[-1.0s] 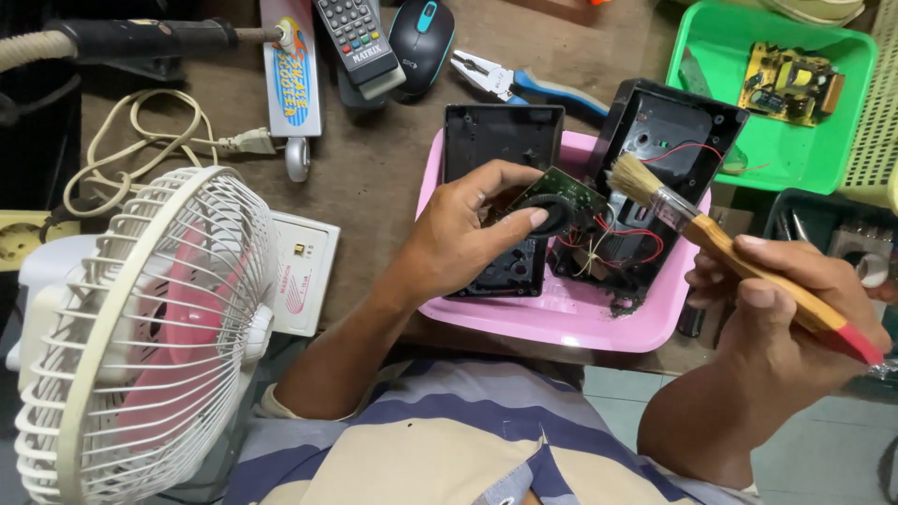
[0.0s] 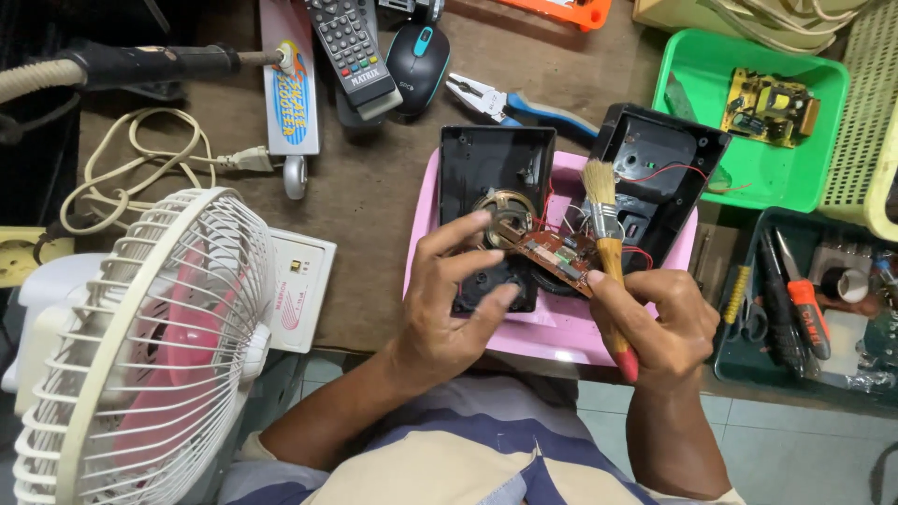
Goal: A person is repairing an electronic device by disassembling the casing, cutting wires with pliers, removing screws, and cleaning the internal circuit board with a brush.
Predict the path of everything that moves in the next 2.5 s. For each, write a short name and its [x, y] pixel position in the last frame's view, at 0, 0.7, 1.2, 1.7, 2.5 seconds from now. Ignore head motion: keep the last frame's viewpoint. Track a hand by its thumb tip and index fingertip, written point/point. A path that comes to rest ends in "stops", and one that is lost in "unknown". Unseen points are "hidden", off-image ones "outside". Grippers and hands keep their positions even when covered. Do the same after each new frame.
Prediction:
wooden paintbrush with red tip: [610, 267] [585, 277] [608, 361] [630, 366] [646, 327]
brown and green circuit board with wires: [551, 257] [535, 265] [549, 254] [547, 252] [543, 259]
left hand: [514, 289]/[502, 252] [529, 265]/[540, 223] [526, 264]/[539, 220] stops
right hand: [597, 307]/[589, 279] [578, 379]/[568, 298] [599, 366]/[603, 356] [622, 372]/[630, 358] [634, 317]/[636, 318]

